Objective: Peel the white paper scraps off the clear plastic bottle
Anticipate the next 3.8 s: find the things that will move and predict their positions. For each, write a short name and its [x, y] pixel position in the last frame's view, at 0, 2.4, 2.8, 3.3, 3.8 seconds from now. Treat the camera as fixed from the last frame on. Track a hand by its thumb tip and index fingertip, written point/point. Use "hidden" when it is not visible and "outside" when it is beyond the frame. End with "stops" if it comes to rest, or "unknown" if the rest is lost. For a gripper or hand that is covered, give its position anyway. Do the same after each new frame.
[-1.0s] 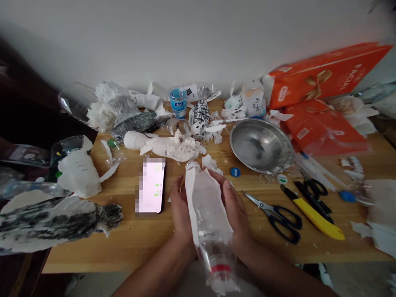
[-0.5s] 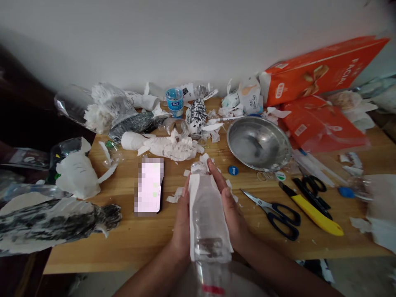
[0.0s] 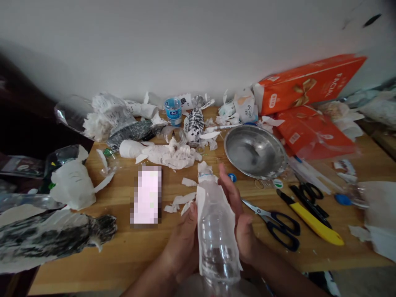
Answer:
clear plastic bottle wrapped in white paper: [217, 231] [220, 244] [201, 232] [202, 239] hidden
left hand: [197, 200]/[216, 197] [208, 245]/[219, 208] [184, 212]/[203, 203] [192, 236]/[214, 211] unknown
right hand: [252, 214]/[222, 174] [221, 203]/[216, 201] [224, 204]/[221, 201] [217, 213]/[218, 217] [160, 237]/[160, 226]

